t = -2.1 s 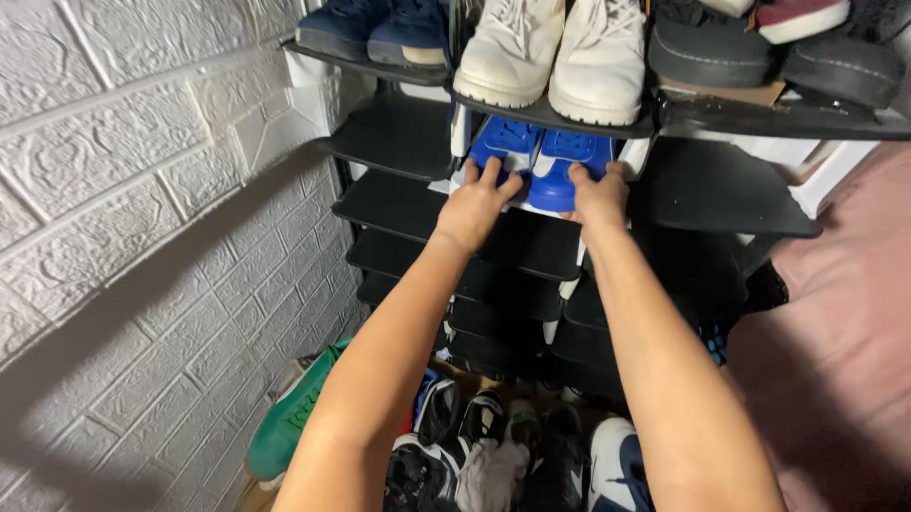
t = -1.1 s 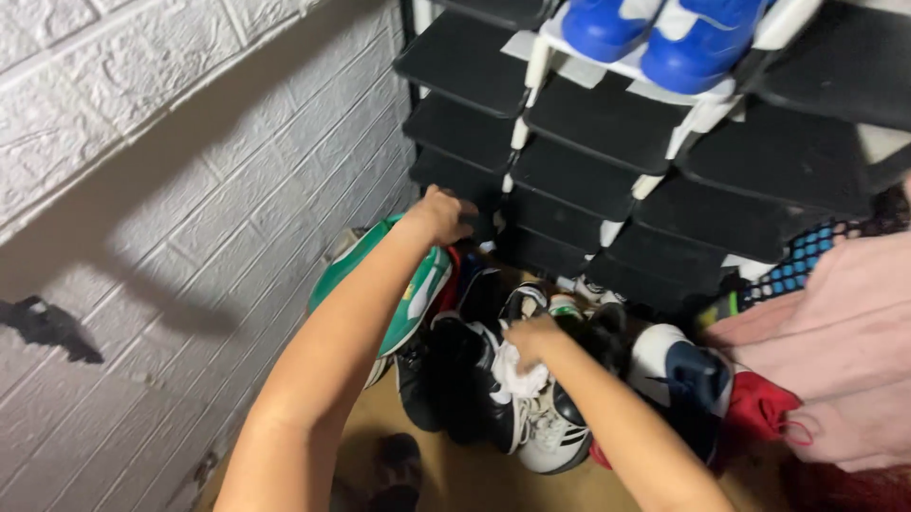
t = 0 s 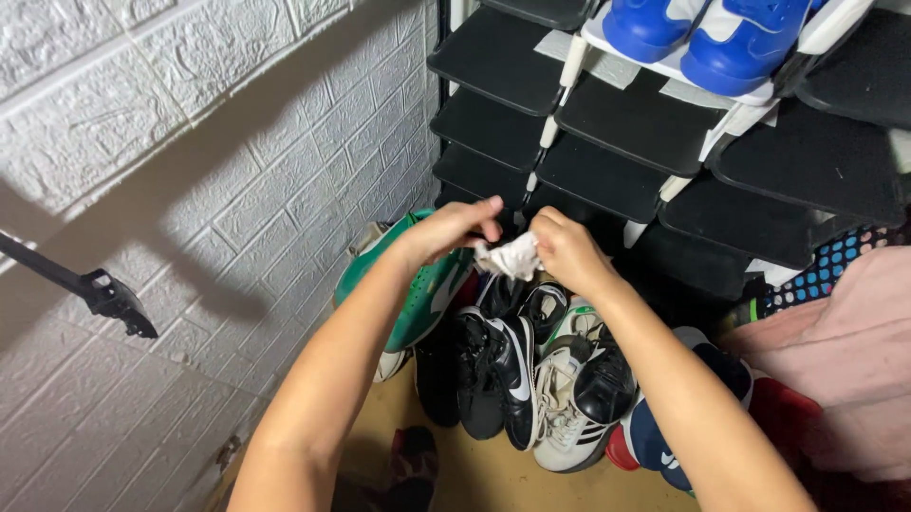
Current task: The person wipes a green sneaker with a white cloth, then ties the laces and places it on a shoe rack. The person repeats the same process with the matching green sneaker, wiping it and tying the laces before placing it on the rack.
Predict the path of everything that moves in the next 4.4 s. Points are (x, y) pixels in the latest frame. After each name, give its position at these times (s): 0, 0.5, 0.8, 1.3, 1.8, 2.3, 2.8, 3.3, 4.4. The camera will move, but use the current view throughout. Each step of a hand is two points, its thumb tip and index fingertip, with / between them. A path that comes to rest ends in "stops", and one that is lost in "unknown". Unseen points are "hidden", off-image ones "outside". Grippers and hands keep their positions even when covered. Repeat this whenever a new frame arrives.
green sneaker: (370, 265) (370, 265) (403, 260) (404, 236) (413, 271) (527, 230) (780, 215) (683, 289) (626, 239)
white cloth: (510, 256) (566, 251) (608, 234) (593, 269) (543, 295) (589, 329) outside (758, 306) (703, 366)
left hand: (496, 204)/(494, 236) (449, 230)/(452, 226) (410, 227)/(410, 218) (405, 245)/(408, 240) (388, 207)/(377, 212) (468, 183)/(477, 170) (477, 280)/(474, 289) (647, 229)/(647, 212) (543, 209)/(594, 210)
right hand: (542, 240)/(539, 235) (602, 240)/(584, 223) (616, 242)/(625, 218) (598, 287)/(603, 267) (528, 272)/(522, 262) (526, 262)/(574, 196) (772, 259)/(848, 195) (717, 253)/(665, 275) (627, 279)/(690, 231)

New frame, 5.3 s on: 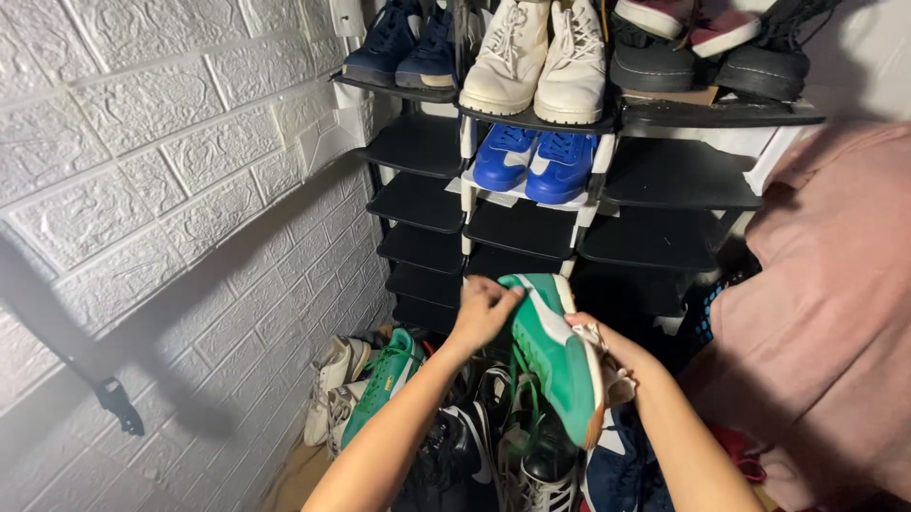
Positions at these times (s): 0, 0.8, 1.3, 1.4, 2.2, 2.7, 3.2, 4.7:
green sneaker: (558, 353) (529, 304) (593, 236) (584, 236) (568, 242) (547, 257) (530, 252) (512, 268)
white cloth: (609, 367) (646, 252) (541, 261) (536, 266) (653, 239) (672, 245) (547, 250) (547, 253)
left hand: (514, 291)/(500, 292) (491, 277)/(495, 284) (532, 279)/(569, 272) (513, 284)/(561, 272) (506, 268)/(553, 262) (541, 272)/(562, 276) (570, 282)/(571, 273) (552, 306)/(550, 300)
right hand: (571, 318)/(560, 347) (651, 235)/(647, 237) (530, 289)/(526, 280) (551, 279)/(542, 279) (653, 241)/(642, 242) (681, 240)/(666, 240) (548, 285)/(535, 251) (574, 276)/(540, 251)

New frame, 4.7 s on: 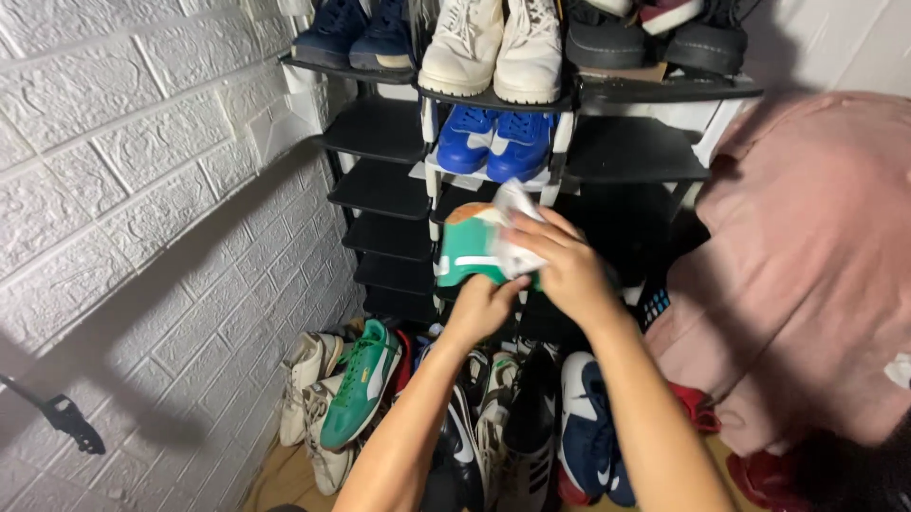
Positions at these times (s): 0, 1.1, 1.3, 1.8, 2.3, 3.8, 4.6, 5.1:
green sneaker: (481, 249) (542, 173) (472, 211) (432, 221) (433, 245) (552, 241) (552, 174) (500, 264)
white cloth: (515, 230) (529, 227) (519, 303) (511, 270) (528, 252) (577, 195) (550, 211) (556, 265)
left hand: (523, 285)/(520, 280) (473, 245)/(513, 232) (433, 255)/(463, 242) (443, 246)/(457, 237) (486, 262)/(512, 243) (514, 271)/(556, 266) (482, 248)/(552, 235) (539, 304)/(525, 300)
right hand: (543, 253)/(509, 229) (512, 264)/(501, 258) (548, 302)/(531, 290) (531, 295)/(503, 273) (536, 268)/(532, 250) (582, 234)/(564, 207) (551, 245)/(535, 216) (568, 284)/(561, 271)

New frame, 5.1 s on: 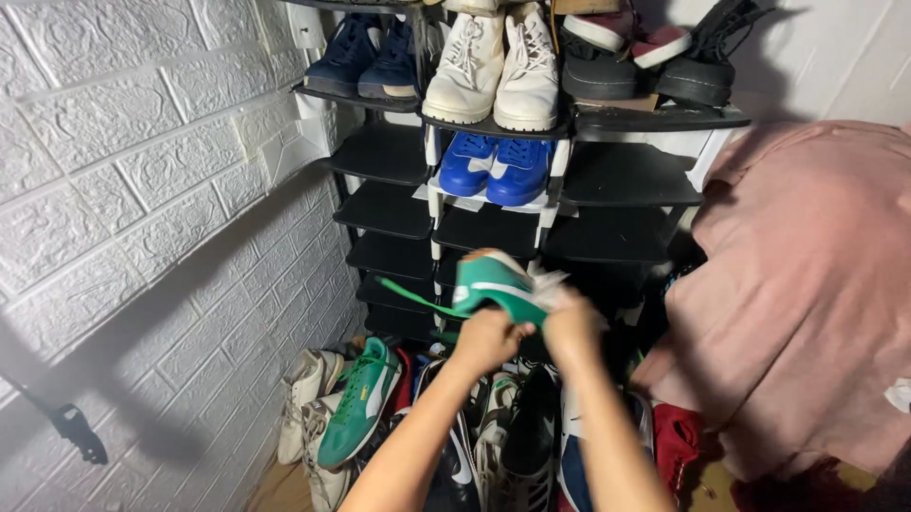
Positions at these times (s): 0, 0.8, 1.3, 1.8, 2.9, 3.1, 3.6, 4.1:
green sneaker: (495, 289) (488, 293) (453, 291) (478, 288) (515, 227) (444, 227) (428, 245) (470, 221)
white cloth: (549, 290) (547, 246) (522, 331) (543, 273) (522, 260) (502, 369) (520, 283) (545, 325)
left hand: (532, 328)/(520, 324) (476, 335)/(479, 336) (467, 328)/(470, 321) (491, 326)/(503, 314) (459, 283)/(512, 272) (422, 265)/(451, 254) (442, 262)/(457, 248) (440, 273)/(495, 252)
right hand: (561, 309)/(554, 295) (562, 278)/(550, 245) (550, 344)/(522, 324) (528, 300)/(526, 290) (529, 292)/(511, 271) (527, 358)/(516, 335) (523, 306)/(519, 280) (554, 307)/(550, 299)

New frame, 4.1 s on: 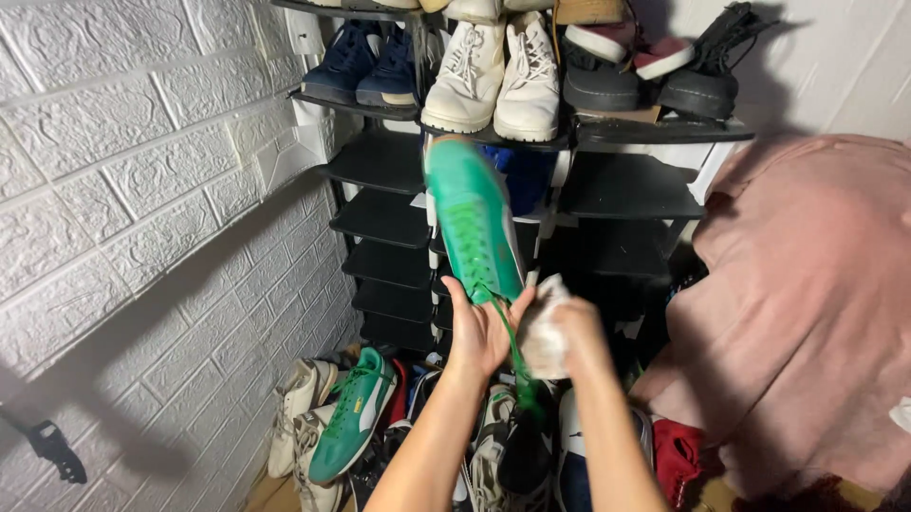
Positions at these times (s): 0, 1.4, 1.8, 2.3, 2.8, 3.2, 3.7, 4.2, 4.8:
green sneaker: (473, 225) (490, 337) (498, 309) (500, 294) (514, 299) stops
white cloth: (545, 330) (540, 422) stops
left hand: (441, 277)/(497, 256) (500, 320)/(496, 294) (508, 294)/(514, 276) (502, 260)/(504, 245) (506, 267)/(499, 245) (497, 255)/(499, 263) (491, 242)/(498, 244) (514, 241)/(519, 237) (518, 241)/(520, 230)
right hand: (556, 312)/(551, 304) (560, 339)/(552, 334) (512, 304)/(519, 257) (512, 265)/(515, 250) (525, 259)/(528, 254) (520, 265)/(522, 263) (538, 233)/(525, 237) (533, 235)/(526, 237) (527, 245)/(520, 232)

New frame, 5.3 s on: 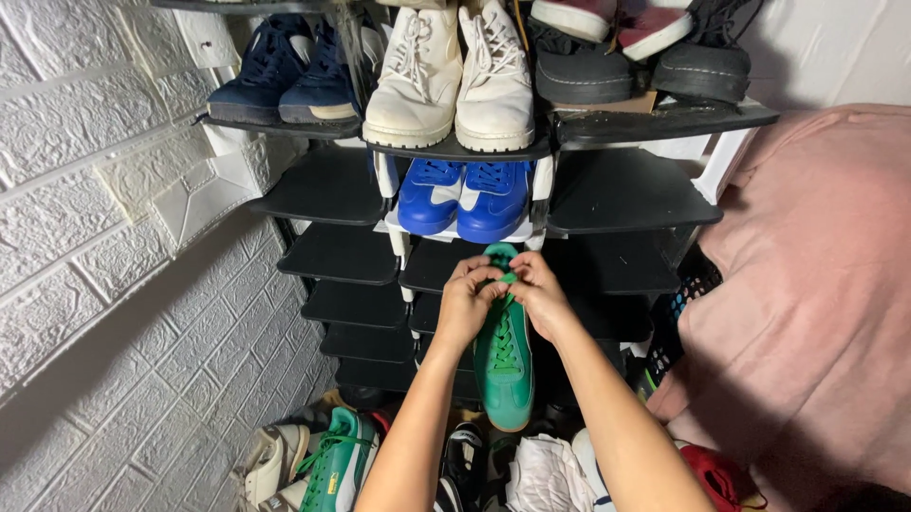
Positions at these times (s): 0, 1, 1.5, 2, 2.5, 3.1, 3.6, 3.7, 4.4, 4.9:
green sneaker: (504, 346) (505, 350) (505, 344) (501, 337) (435, 282) (437, 253) (415, 273) stops
green sneaker: (336, 461) (336, 461) (336, 461) (336, 461) (336, 461) (336, 461) (336, 461) (336, 461) (404, 430) (472, 373)
left hand: (504, 283)/(500, 273) (494, 269)/(498, 274) (451, 281)/(451, 271) (524, 360)/(463, 322) (454, 289)/(415, 285) (461, 273)/(425, 240) (397, 352)/(383, 318) (367, 410)/(361, 394) (387, 401)/(387, 395) (329, 364)/(337, 359)
right hand: (506, 281)/(511, 265) (512, 275)/(510, 276) (538, 265)/(529, 263) (538, 259)/(527, 255) (556, 269)/(553, 265) (533, 290)/(527, 288) (508, 378)/(507, 377) (510, 391)/(507, 390) (422, 431)/(440, 372) (456, 420)/(392, 430)

